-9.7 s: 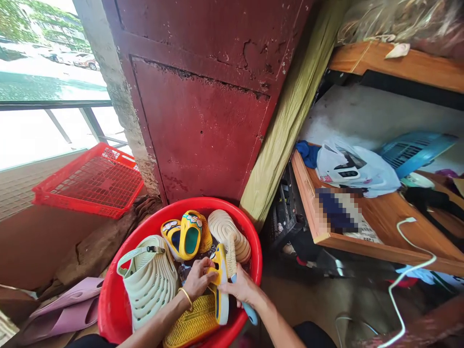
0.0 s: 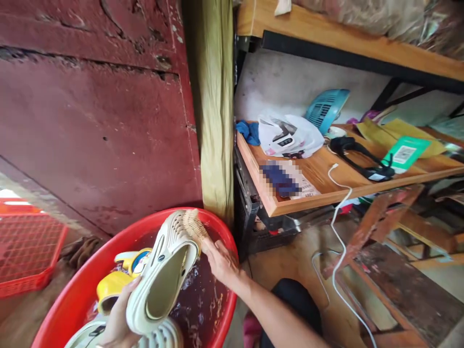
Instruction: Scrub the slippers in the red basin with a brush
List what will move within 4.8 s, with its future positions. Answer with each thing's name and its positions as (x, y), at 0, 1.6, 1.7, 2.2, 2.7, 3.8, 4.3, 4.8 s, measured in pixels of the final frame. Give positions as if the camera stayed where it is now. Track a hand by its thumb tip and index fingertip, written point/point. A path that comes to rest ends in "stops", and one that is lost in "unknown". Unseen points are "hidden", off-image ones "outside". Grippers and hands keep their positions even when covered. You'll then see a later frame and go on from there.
scrub brush with blue handle: (197, 230) (209, 273) (212, 272) (192, 268) (195, 267) (201, 267) (207, 249) (203, 260)
beige clog with ridged sole: (164, 272) (173, 260) (173, 263) (166, 267) (167, 276) hidden (172, 269) (180, 288)
pale green clog with heel strap: (98, 337) (98, 337) (98, 337) (98, 337) (98, 337) (98, 337) (98, 337) outside
left hand: (147, 274)/(158, 266) (180, 281)/(166, 267) (179, 285)/(161, 263) (183, 279)/(169, 253) (188, 288)/(182, 263) unknown
right hand: (209, 254)/(202, 239) (221, 283)/(215, 271) (225, 282)/(220, 269) (203, 284)/(197, 272) (206, 283)/(196, 269) (205, 284)/(206, 267) (205, 263)/(211, 252) (204, 283)/(204, 263)

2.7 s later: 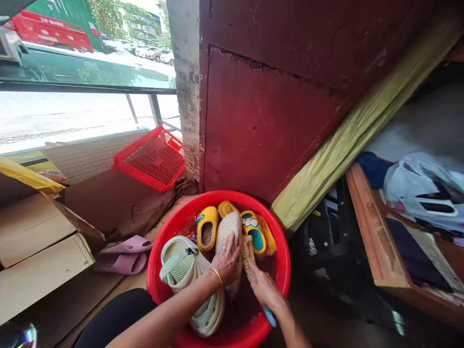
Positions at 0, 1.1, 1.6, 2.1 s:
scrub brush with blue handle: (249, 259) (255, 264) (265, 253) (260, 260)
beige clog with ridged sole: (229, 248) hidden (230, 245) (237, 267)
pale green clog with heel strap: (191, 281) (191, 281) (191, 281) (205, 305)
right hand: (253, 281)/(248, 262) (256, 283)/(257, 267) (263, 265)/(264, 258) (256, 281)/(259, 263)

